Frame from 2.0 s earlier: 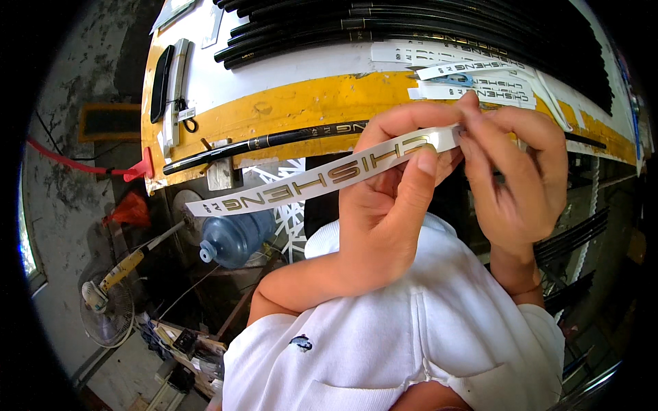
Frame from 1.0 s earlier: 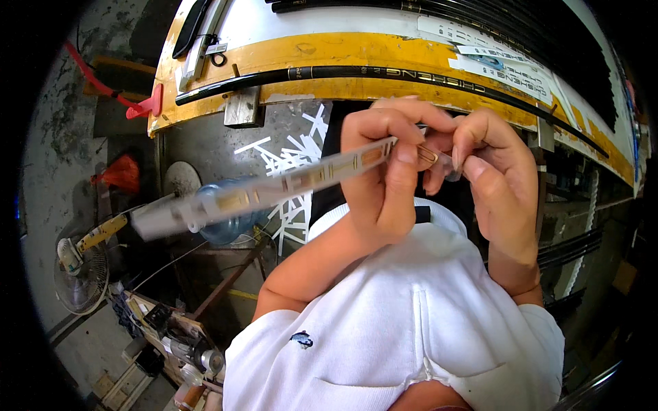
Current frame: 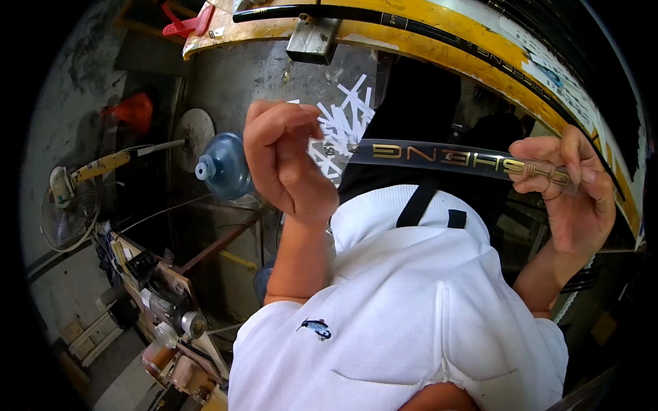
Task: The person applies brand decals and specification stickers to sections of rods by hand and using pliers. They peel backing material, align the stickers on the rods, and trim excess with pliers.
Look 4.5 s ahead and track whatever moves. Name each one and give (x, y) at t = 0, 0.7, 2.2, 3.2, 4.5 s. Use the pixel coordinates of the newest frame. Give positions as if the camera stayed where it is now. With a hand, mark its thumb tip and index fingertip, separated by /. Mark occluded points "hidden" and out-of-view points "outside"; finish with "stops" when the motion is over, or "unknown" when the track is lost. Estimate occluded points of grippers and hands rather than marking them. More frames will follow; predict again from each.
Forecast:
clear decal with gold lettering: (442, 156) (509, 174) (521, 87) stops
left hand: (285, 130)/(297, 110) (518, 188)/(516, 158) (499, 78)/(489, 74) (498, 77)/(495, 72) (491, 67)/(488, 70)
right hand: (588, 160)/(568, 169) (592, 158)/(579, 169) (556, 113)/(565, 103) (550, 119)/(562, 104) (544, 114)/(560, 97)

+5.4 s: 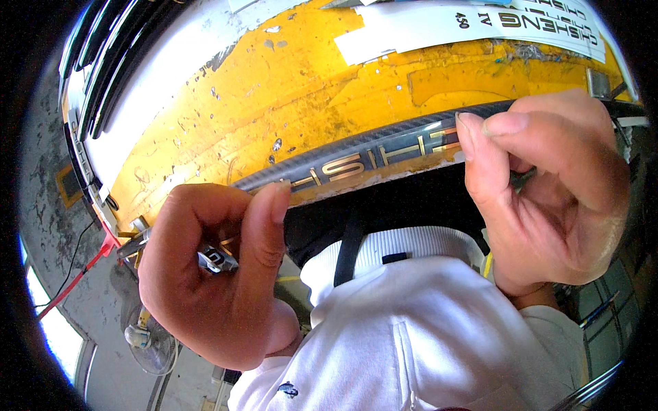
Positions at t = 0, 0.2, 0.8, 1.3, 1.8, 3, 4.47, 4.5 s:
clear decal with gold lettering: (343, 166) (343, 168) (351, 162) (357, 163) (356, 160) (328, 162) (330, 171) (331, 169)
right hand: (475, 133)/(502, 106) (474, 133)/(503, 113) (485, 127)/(518, 111) (499, 120)/(522, 113) (496, 119)/(524, 104) (447, 178)/(421, 117) (447, 163)/(425, 92) (448, 162)/(426, 91)

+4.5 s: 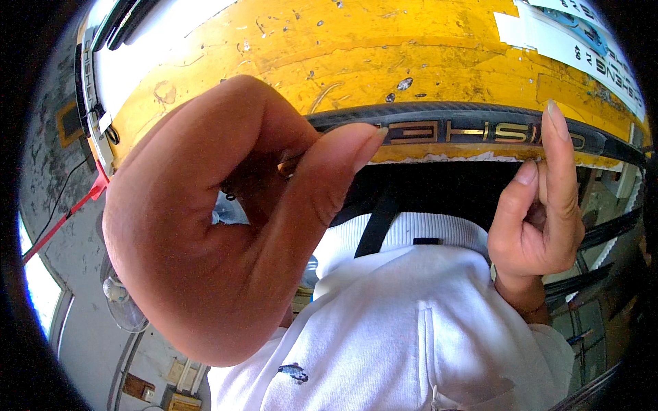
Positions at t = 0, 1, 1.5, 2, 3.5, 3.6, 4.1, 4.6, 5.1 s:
clear decal with gold lettering: (463, 132) (451, 126) (454, 125) (430, 128) (418, 129) (441, 129) (430, 126) (445, 118) (435, 119)
blue-handled snips: (579, 29) (579, 29) (579, 29) (579, 29) (579, 29) (579, 29) (579, 29) (579, 29) (549, 7)
left hand: (344, 130)/(304, 171) (330, 132)/(304, 161) (298, 136)/(265, 149) (270, 131)/(247, 161) (297, 201)/(235, 207) (288, 199)/(237, 202) (259, 170)/(230, 195) (279, 166)/(236, 185) (288, 167)/(245, 176)
right hand: (532, 161)/(550, 96) (532, 187)/(570, 128) (513, 171)/(522, 105) (519, 166)/(531, 96) (459, 183)/(451, 108) (436, 189)/(405, 111) (522, 178)/(575, 123) (604, 191)/(627, 151) (584, 48)/(585, 19)

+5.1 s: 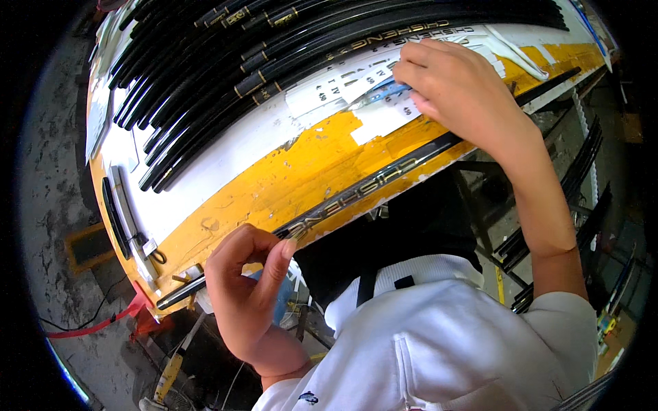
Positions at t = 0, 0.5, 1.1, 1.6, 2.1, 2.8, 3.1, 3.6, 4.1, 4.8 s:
clear decal with gold lettering: (347, 198) (355, 197) (350, 199) (349, 206) (348, 206) (347, 207) (350, 205) (352, 204) (372, 181) (372, 181)
short clear decal piece lettered NG IV 450: hidden hidden hidden hidden hidden hidden hidden hidden (259, 253) (242, 244)
blue-handled snips: (382, 92) (444, 74) (401, 260) (362, 265) (347, 261) (335, 240) (335, 240) (334, 237) (391, 269) (371, 244)
left hand: (293, 243)/(274, 256) (305, 249)/(283, 256) (299, 250)/(278, 257) (297, 254)/(269, 257) (295, 258)/(269, 256) (285, 264)/(262, 260) (286, 262)/(264, 260) (287, 259)/(263, 257) (226, 257)/(236, 260) (202, 251)/(221, 254)
right hand: (418, 91)/(407, 73) (471, 91)/(461, 65) (397, 268)/(373, 276) (371, 247)/(350, 289) (364, 228)/(350, 290) (359, 210)/(343, 278) (361, 211)/(345, 278) (356, 211)/(346, 274) (363, 275)/(359, 245) (376, 237)/(359, 176)

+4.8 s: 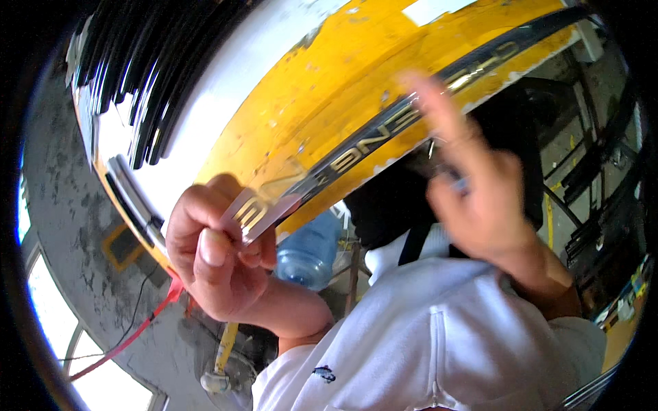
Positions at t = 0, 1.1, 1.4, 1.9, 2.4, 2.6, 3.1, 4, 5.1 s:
short clear decal piece lettered NG IV 450: (255, 209) (245, 216) (311, 273) (398, 281) (394, 267) (402, 267) (351, 201) (334, 171) (337, 170)
blue-handled snips: (452, 177) (539, 36) outside hidden hidden hidden hidden hidden hidden
left hand: (191, 239)/(229, 230) (206, 248)/(234, 236) (285, 323)/(285, 293) (381, 311)/(356, 291) (381, 288)/(358, 265) (368, 286)/(346, 271) (294, 236)/(294, 242) (303, 202)/(298, 230) (299, 202)/(295, 232)
right hand: (452, 165)/(423, 73) (547, 44)/outside outside (453, 273)/(463, 225) (451, 268)/(463, 250) (466, 261)/(476, 244) (425, 156)/(441, 161) (386, 137)/(387, 147) (405, 132)/(398, 135)

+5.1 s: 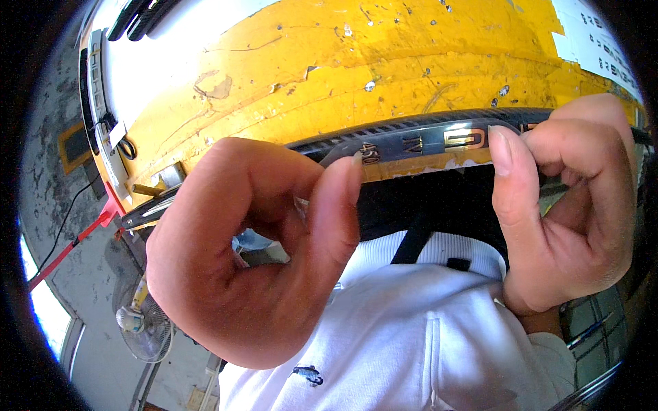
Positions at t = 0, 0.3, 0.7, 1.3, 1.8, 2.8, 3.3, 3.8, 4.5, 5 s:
clear decal with gold lettering: (566, 121) (566, 121) (566, 121) (566, 121) (566, 121) (566, 121) (570, 175) (634, 249) (612, 344) (612, 341)
short clear decal piece lettered NG IV 450: (427, 142) (428, 142) (426, 143) (418, 146) (412, 142) (384, 134) (408, 173) (539, 275) (531, 364) (533, 359)
black rod section: (458, 125) (458, 125) (458, 125) (458, 125) (458, 125) (458, 125) (510, 161) (602, 269) (591, 355) (591, 351)
left hand: (346, 159)/(310, 201) (341, 161)/(313, 200) (343, 157)/(312, 202) (327, 161)/(306, 199) (329, 170)/(299, 198) (320, 159)/(299, 188) (392, 358)/(237, 198) (452, 312)/(461, 300) (433, 330)/(433, 319) (444, 335)/(441, 320)
right hand: (506, 142)/(524, 147) (506, 142)/(527, 149) (498, 137)/(523, 150) (490, 148)/(519, 153) (549, 183)/(580, 152) (469, 188)/(433, 118) (608, 174)/(631, 141) (500, 332)/(515, 322) unknown

